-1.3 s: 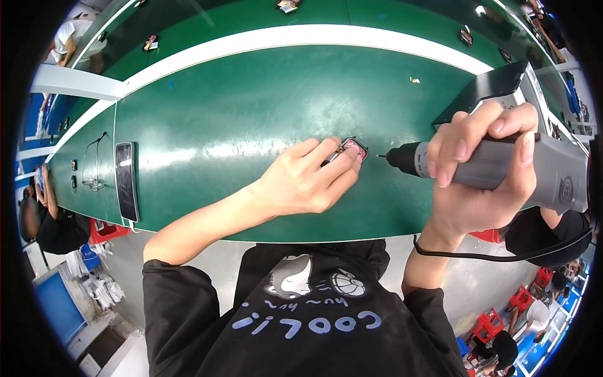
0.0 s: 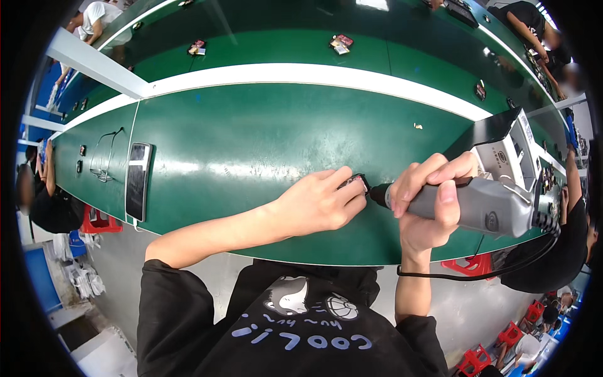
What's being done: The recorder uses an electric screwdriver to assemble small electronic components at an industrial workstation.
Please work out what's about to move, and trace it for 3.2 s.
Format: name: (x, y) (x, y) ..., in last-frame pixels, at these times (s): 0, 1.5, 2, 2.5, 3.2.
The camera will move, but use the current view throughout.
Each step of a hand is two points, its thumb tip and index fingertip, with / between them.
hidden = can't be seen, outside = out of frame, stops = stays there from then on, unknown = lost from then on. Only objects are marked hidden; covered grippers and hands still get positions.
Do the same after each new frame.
gray electric screwdriver: (466, 203) (547, 206) (546, 212) (540, 203) (483, 205)
small smartwatch assembly: (357, 184) (350, 173) (352, 175) (351, 177) (364, 188)
left hand: (343, 201)/(350, 195) (334, 197)/(361, 177) (344, 191)/(358, 182) (348, 193)/(359, 185) (353, 201)/(357, 197)
right hand: (447, 180)/(443, 178) (560, 175)/(550, 183) (569, 194)/(556, 190) (561, 180)/(546, 182) (513, 186)/(486, 175)

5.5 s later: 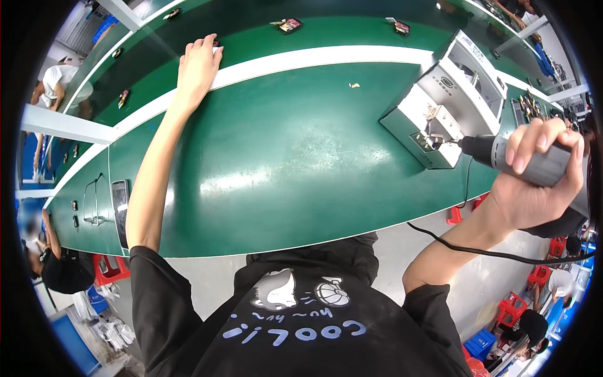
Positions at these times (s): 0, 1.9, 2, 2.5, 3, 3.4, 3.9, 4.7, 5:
gray electric screwdriver: (523, 157) (476, 153) (460, 152) (439, 152) (432, 149) (432, 152) (459, 175) (508, 119) (498, 122)
small smartwatch assembly: (215, 45) (330, 159) (328, 157) (323, 154) (325, 153) (323, 153) (334, 154) (292, 37) (292, 37)
small smartwatch assembly: (123, 97) (123, 97) (123, 97) (123, 97) (123, 97) (123, 97) (123, 97) (170, 66) (253, 116)
left hand: (222, 48)/(214, 34) (326, 176)/(331, 171) (325, 178)/(331, 171) (326, 183)/(332, 172) (325, 185)/(334, 172) (329, 183)/(336, 173) (325, 163)/(333, 154) (172, 69)/(169, 56) (245, 128)/(255, 102)
right hand: (578, 160)/(561, 141) (505, 120)/(477, 118) (495, 124)/(463, 119) (464, 119)/(433, 118) (448, 118)/(424, 119) (436, 120)/(430, 129) (472, 145)/(455, 136) (525, 82)/(508, 88) (520, 89)/(501, 91)

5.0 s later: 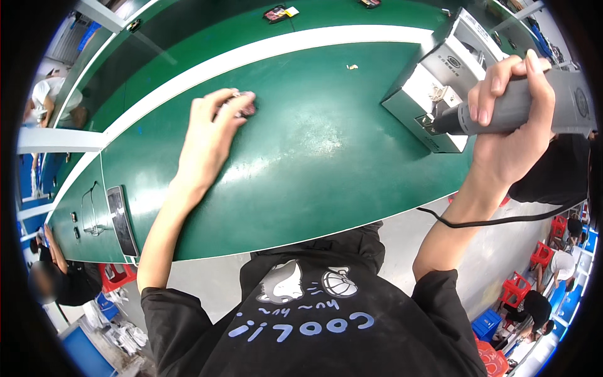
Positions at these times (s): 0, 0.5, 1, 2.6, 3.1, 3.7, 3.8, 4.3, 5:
gray electric screwdriver: (514, 107) (479, 150) (456, 153) hidden (431, 148) (442, 170) (445, 170) (420, 138) (405, 129)
small smartwatch assembly: (244, 107) (318, 167) (321, 162) (322, 158) (326, 158) (327, 160) stops
left hand: (237, 119)/(245, 91) (311, 181)/(323, 160) (322, 175)/(322, 169) (317, 182)/(328, 167) (318, 178)/(328, 165) (315, 180)/(328, 165) (315, 179)/(330, 164) (322, 184)/(328, 166) (313, 182)/(325, 168)
right hand: (535, 72)/(516, 74) (498, 112)/(476, 116) (485, 117)/(454, 115) unknown

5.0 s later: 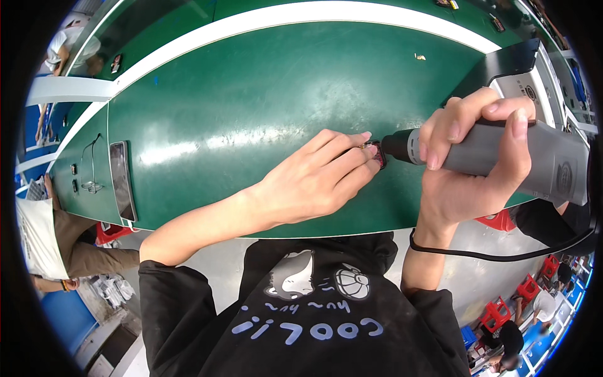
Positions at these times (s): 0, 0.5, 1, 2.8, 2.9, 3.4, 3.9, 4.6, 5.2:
gray electric screwdriver: (490, 154) (486, 162) (484, 160) (446, 196) (448, 198) (447, 196) (580, 201) (583, 158) (536, 212)
small smartwatch assembly: (374, 155) (374, 154) (375, 154) outside stops
small smartwatch assembly: (116, 63) (116, 63) (116, 63) (116, 63) (116, 63) (141, 37) (299, 88) (355, 149) (358, 147)
right hand: (528, 125)/(495, 110) (528, 140)/(497, 115) (532, 142)/(501, 116) (479, 177)/(464, 176) stops

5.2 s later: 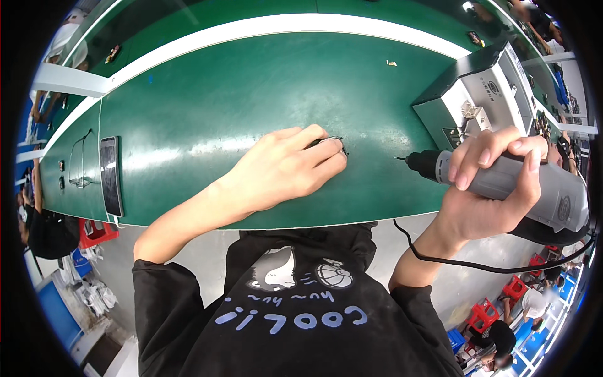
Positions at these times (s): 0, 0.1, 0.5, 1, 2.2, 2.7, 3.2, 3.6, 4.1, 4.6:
gray electric screwdriver: (499, 181) (494, 183) (475, 171) (456, 152) (440, 163) (466, 165) (547, 179) (543, 165) (540, 150) (530, 131)
left hand: (319, 169)/(334, 155) (323, 166)/(335, 153) (330, 159)/(330, 158) (324, 163)/(327, 159) (325, 167)/(335, 154) (322, 162)/(333, 153) (319, 153)/(318, 148) (320, 150)/(323, 146) (318, 151)/(323, 146) (312, 140)/(318, 135)
right hand: (537, 161)/(518, 148) (538, 170)/(516, 151) (524, 162)/(498, 140) (484, 120)/(470, 118) (469, 138)/(445, 132) (508, 147)/(483, 129) (592, 199)/(582, 177) (591, 176)/(579, 159) (582, 143)/(564, 128) (570, 114)/(551, 107)

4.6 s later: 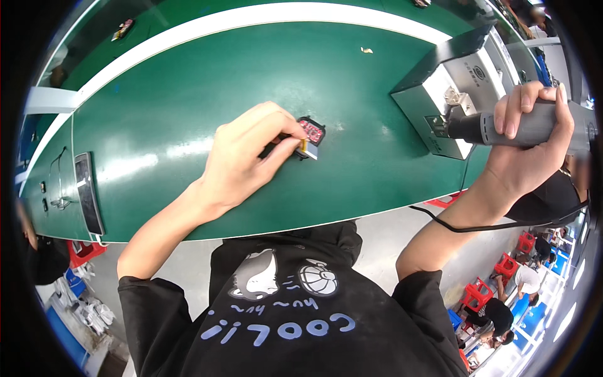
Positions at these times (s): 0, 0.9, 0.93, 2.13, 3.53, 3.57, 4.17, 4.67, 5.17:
gray electric screwdriver: (523, 125) (528, 178) (527, 179) (488, 166) (439, 119) (438, 118) (436, 126) (538, 143) (527, 130)
small smartwatch assembly: (309, 134) outside outside outside hidden hidden hidden hidden hidden
small smartwatch assembly: (122, 29) (141, 17) (145, 15) (319, 135) (314, 132) (313, 132) (315, 133) (322, 135) (320, 128)
left hand: (290, 140)/(295, 135) (150, 19)/(145, 5) (150, 18)/(146, 4) (308, 158)/(325, 139) (310, 163)/(317, 148) (310, 163)/(317, 147) (307, 165)/(319, 151) (305, 154)/(319, 143) (301, 137)/(316, 128)
right hand: (566, 109)/(546, 101) (555, 161)/(543, 151) (554, 163)/(542, 152) (537, 139)/(512, 125) (476, 86)/(442, 78) (475, 86)/(441, 78) (433, 85)/(426, 93) (589, 147)/(572, 130) (567, 109)/(544, 105)

